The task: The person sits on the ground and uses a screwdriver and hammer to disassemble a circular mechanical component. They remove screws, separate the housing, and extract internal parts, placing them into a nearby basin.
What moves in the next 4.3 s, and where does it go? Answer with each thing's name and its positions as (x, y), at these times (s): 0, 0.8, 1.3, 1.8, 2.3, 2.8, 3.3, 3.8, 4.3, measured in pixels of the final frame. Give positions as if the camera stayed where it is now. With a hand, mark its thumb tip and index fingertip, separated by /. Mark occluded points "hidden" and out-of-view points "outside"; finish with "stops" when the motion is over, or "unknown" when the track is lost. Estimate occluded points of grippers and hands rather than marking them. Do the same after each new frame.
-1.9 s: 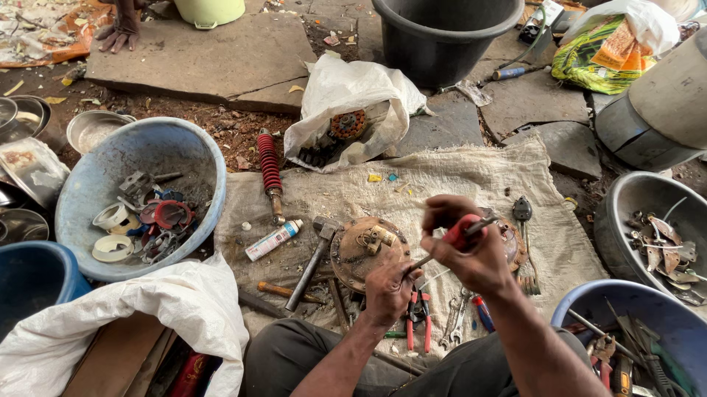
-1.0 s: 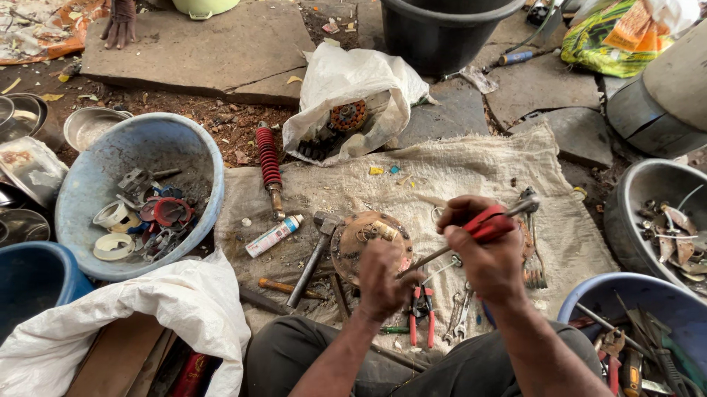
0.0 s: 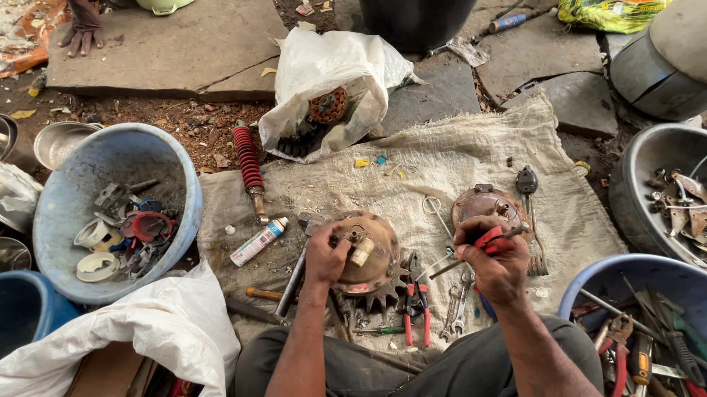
red-handled long screwdriver: (477, 247) (474, 237) (471, 233) (419, 236) (420, 236) (449, 233) (436, 247) (437, 263) (455, 249)
rusty brown round motor housing with cream connector: (361, 251) (363, 257) (389, 274) (388, 273) (390, 273) (409, 262) (393, 269) (393, 284) (418, 276)
left hand: (343, 241)/(342, 229) (355, 236)/(350, 230) (363, 241)/(362, 239) (328, 251)/(338, 244) (327, 255)/(339, 243) (355, 241)/(356, 224) (342, 230)/(353, 228) (339, 239)/(350, 235) (381, 260)/(372, 250)
right hand: (464, 249)/(465, 231) (452, 226)/(455, 215) (449, 233)/(448, 224) (405, 243)/(415, 245) (409, 243)/(417, 246) (438, 239)/(435, 238) (421, 252)/(425, 251) (426, 284)/(421, 271) (434, 259)/(435, 259)

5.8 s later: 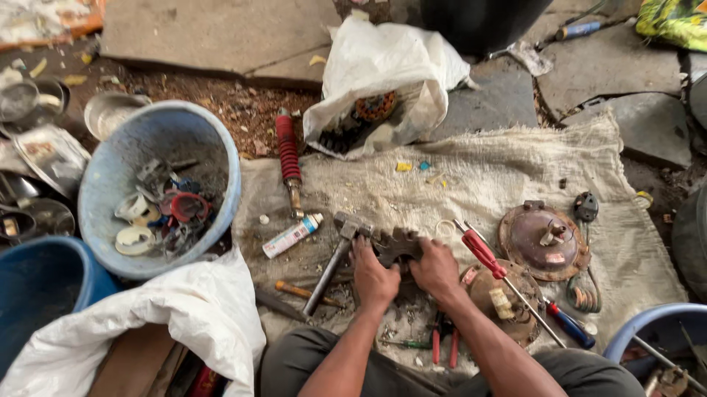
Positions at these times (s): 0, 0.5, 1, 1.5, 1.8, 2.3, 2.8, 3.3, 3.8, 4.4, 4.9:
red-handled long screwdriver: (500, 275) (500, 275) (500, 275) (542, 244) (531, 258) (538, 259) (519, 249) (462, 242) (583, 264) (569, 252) (560, 252)
rusty brown round motor housing with cream connector: (505, 303) (505, 303) (505, 303) (509, 302) (504, 303) (508, 303) (484, 290) (412, 265) (403, 258) (408, 265) (408, 265)
dark toothed metal gear: (400, 256) (401, 267) (403, 262) (422, 270) (422, 270) (422, 270) (422, 270) hidden hidden hidden hidden
left hand: (395, 264)/(363, 239) (394, 262)/(371, 248) (397, 252)/(368, 239) (482, 288)/(466, 277) (477, 273)/(459, 268) (496, 276)/(479, 265) (490, 266)/(464, 256) (409, 233)/(393, 229) (367, 247)/(361, 241) (474, 257)/(484, 250) (454, 253)/(475, 246)
right hand: (412, 261)/(423, 245) (410, 262)/(422, 248) (425, 267)/(442, 231) (534, 256)/(536, 252) (512, 273)/(525, 273) (517, 265)/(527, 264) (504, 259)/(507, 258) (444, 245)/(449, 254) (625, 258)/(591, 228) (614, 268)/(562, 224) (597, 261)/(544, 227)

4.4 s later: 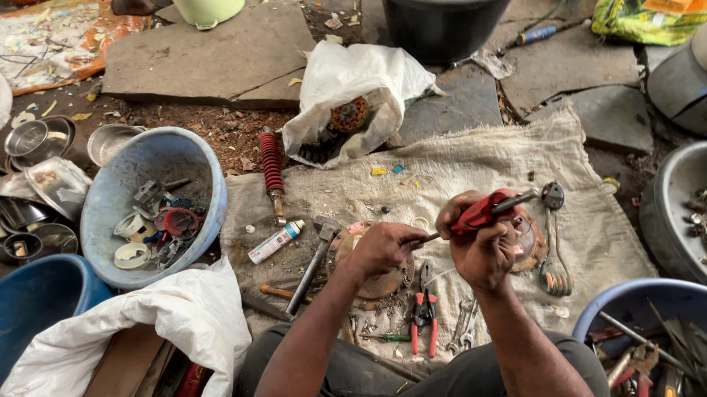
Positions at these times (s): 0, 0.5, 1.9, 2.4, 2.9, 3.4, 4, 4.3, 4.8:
red-handled long screwdriver: (464, 223) (455, 223) (433, 207) (451, 202) (453, 193) (308, 189) (312, 187) (285, 186) (274, 191)
left hand: (422, 247)/(430, 240) (408, 247)/(424, 237) (417, 242)/(423, 223) (301, 238)/(308, 232) (331, 224)/(338, 219) (336, 226)/(342, 219) (341, 228)/(348, 222) (344, 227)/(351, 222) (324, 214)/(350, 220)
right hand: (502, 232)/(464, 202) (487, 228)/(448, 205) (427, 210)/(428, 193) (441, 205)/(452, 178) (450, 190)/(463, 163) (311, 195)/(315, 173) (311, 191)/(323, 170) (314, 151)/(327, 137) (301, 156)/(308, 164)

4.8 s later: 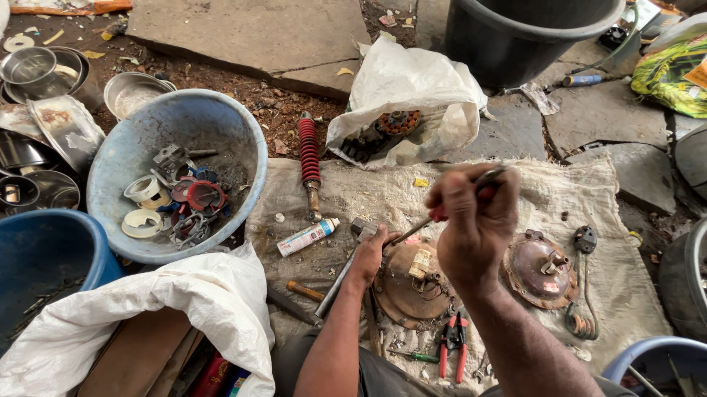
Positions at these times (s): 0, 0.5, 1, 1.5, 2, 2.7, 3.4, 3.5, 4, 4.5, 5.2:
red-handled long screwdriver: (439, 214) (459, 223) (457, 215) (461, 213) (451, 214) (442, 214) (439, 204) (437, 201) (441, 211) (446, 208) (436, 203)
left hand: (381, 225)/(400, 234) (387, 224)/(405, 240) (392, 230)/(408, 236) (404, 243)/(405, 236) (411, 236)/(411, 238) (419, 237)/(403, 235) (414, 234)/(417, 226) (417, 230)/(410, 225) (419, 230)/(414, 231) (422, 234)/(412, 233) (416, 239)/(420, 222)
right hand: (465, 179)/(464, 188) (488, 195)/(484, 200) (489, 193)/(467, 167) (464, 201)/(484, 141) (454, 182)/(480, 129) (423, 192)/(440, 148) (444, 202)/(445, 151) (434, 207)/(443, 155) (415, 212)/(428, 172) (423, 207)/(433, 178) (434, 205)/(430, 179)

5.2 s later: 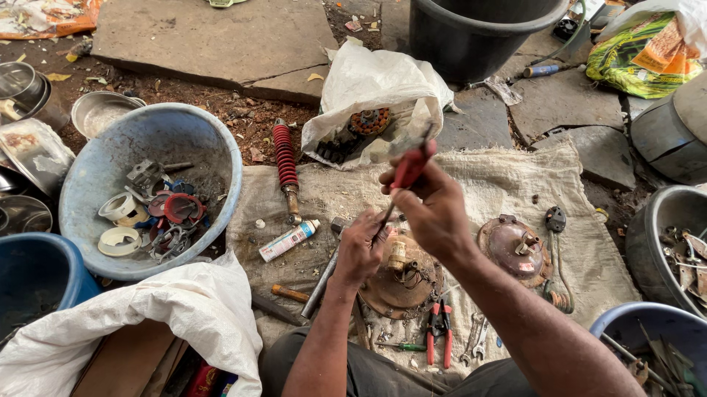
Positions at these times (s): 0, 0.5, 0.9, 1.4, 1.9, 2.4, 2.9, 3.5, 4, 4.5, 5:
red-handled long screwdriver: (398, 190) (549, 234) (535, 268) (537, 284) (482, 284) (479, 284) (472, 281) stops
left hand: (389, 229)/(391, 213) (365, 243)/(368, 241) (362, 263)/(356, 251) (354, 268)/(347, 253) (409, 322)/(402, 313) (415, 313)/(401, 313) (403, 312)/(398, 307) (410, 312)/(400, 309) (411, 304)/(393, 308) (406, 310)/(393, 310) (408, 317)/(402, 307)
right hand: (395, 192)/(390, 168) (553, 236)/(566, 218) (538, 254)/(547, 250) (536, 267)/(546, 257) (476, 289)/(476, 283) (474, 294)/(474, 283) (472, 291)/(471, 283) stops

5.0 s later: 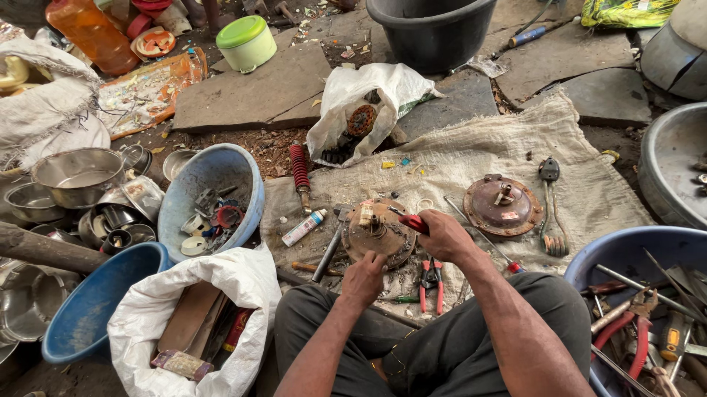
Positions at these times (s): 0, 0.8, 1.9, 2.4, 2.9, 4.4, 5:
red-handled long screwdriver: (423, 227) (422, 229) (421, 230) (420, 229) (418, 231) (436, 259) (442, 246)
left hand: (385, 267)/(381, 261) (381, 263)/(377, 266) (393, 268)/(376, 265) (390, 260)/(377, 264) (383, 264)/(375, 262) (342, 235)/(345, 238) (354, 230)/(352, 225)
right hand: (422, 233)/(422, 229) (420, 234)/(423, 229) (421, 234)/(420, 228) (421, 237)/(420, 229) (418, 238)/(420, 231) (441, 279)/(430, 274) (413, 256)/(418, 258)

